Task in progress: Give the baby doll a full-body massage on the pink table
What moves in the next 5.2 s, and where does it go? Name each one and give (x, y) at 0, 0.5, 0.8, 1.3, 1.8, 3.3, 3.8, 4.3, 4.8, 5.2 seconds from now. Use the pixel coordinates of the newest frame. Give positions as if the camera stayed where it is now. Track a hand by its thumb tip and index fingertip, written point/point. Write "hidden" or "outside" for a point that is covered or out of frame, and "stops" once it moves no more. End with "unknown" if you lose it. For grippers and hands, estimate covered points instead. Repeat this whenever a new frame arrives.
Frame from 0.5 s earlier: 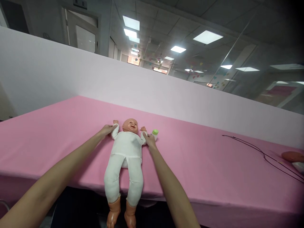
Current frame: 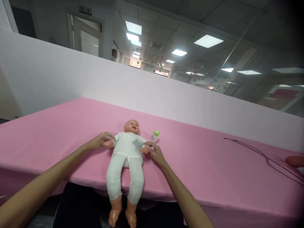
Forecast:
left hand: (112, 146)/(115, 144) (125, 128)/(119, 133) (116, 138)/(116, 136) (121, 129)/(120, 131) (117, 137)/(118, 133) (119, 133)/(118, 132) (120, 131)/(119, 130) (113, 139)/(115, 133) (106, 131)/(98, 125) (115, 128)/(113, 122)
right hand: (146, 149)/(145, 146) (143, 134)/(144, 138) (146, 145)/(146, 140) (144, 136)/(145, 137) (147, 144)/(146, 140) (146, 139)/(146, 140) (146, 141)/(146, 138) (150, 145)/(150, 139) (164, 146)/(166, 152) (164, 142)/(165, 142)

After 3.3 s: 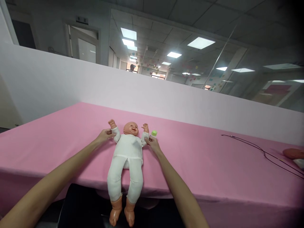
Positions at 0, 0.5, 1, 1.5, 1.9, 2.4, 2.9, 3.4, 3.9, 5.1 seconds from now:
left hand: (117, 135)/(116, 134) (119, 133)/(117, 132) (113, 140)/(114, 135) (105, 134)/(97, 128) (114, 130)/(111, 124) (147, 124)/(155, 132) unknown
right hand: (144, 139)/(144, 140) (144, 141)/(144, 138) (148, 145)/(148, 139) (161, 145)/(164, 150) (161, 141)/(163, 141) (152, 133)/(151, 130) (140, 132)/(142, 124) (136, 135)/(139, 128) (129, 146)/(129, 137) (135, 146)/(139, 141)

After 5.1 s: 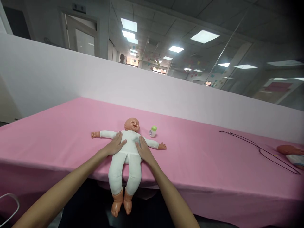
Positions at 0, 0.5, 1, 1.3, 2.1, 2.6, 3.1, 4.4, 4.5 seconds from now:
left hand: (127, 140)/(122, 133) (134, 147)/(134, 138) (123, 146)/(120, 137) (131, 151)/(131, 140) (128, 153)/(128, 142) (127, 138)/(124, 132) (114, 225)/(119, 205) (94, 195)/(99, 189) (95, 199)/(100, 192)
right hand: (136, 141)/(140, 136) (129, 147)/(129, 137) (136, 146)/(139, 139) (129, 150)/(130, 140) (131, 151)/(133, 141) (141, 139)/(141, 136) (160, 142)/(161, 148) (158, 134)/(160, 137) (158, 134)/(160, 136)

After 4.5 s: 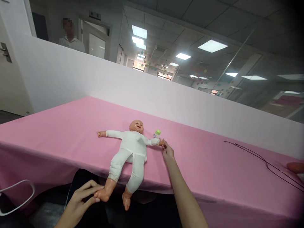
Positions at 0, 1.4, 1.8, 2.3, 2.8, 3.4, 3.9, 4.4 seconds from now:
left hand: (100, 194)/(105, 188) (128, 139)/(129, 139) (97, 191)/(102, 187) (125, 142)/(127, 142) (101, 188)/(105, 185) (111, 166)/(114, 163) (111, 161)/(114, 158) (109, 169)/(111, 165)
right hand: (162, 138)/(164, 140) (137, 147)/(136, 147) (164, 137)/(165, 141) (140, 142)/(139, 143) (163, 135)/(164, 140) (157, 132)/(156, 134) stops

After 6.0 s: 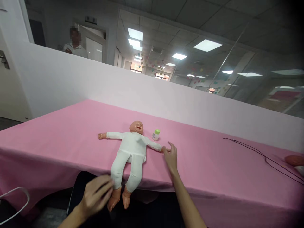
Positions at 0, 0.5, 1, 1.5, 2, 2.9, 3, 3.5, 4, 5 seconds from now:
left hand: (107, 186)/(114, 181) (109, 138)/(107, 135) (118, 125)/(115, 127) (132, 138)/(132, 136) (112, 127)/(110, 129) (111, 128)/(108, 130) (116, 128)/(114, 129) (130, 132)/(128, 133) (128, 133)/(127, 132) (133, 139)/(133, 139)
right hand: (164, 146)/(167, 142) (139, 191)/(128, 186) (159, 197)/(160, 183) (144, 143)/(144, 142) (133, 217)/(137, 199) (135, 216)/(140, 199) (137, 204)/(141, 189) (141, 162)/(142, 155) (142, 169)/(143, 159) (135, 153)/(136, 146)

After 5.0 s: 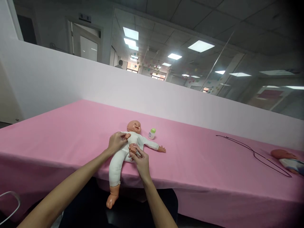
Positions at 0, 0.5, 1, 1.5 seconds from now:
left hand: (129, 138)/(129, 138) (117, 128)/(115, 129) (114, 129)/(112, 131) (129, 137)/(130, 136)
right hand: (130, 152)/(132, 145) (138, 191)/(140, 179) (133, 177)/(136, 167) (133, 161)/(134, 153)

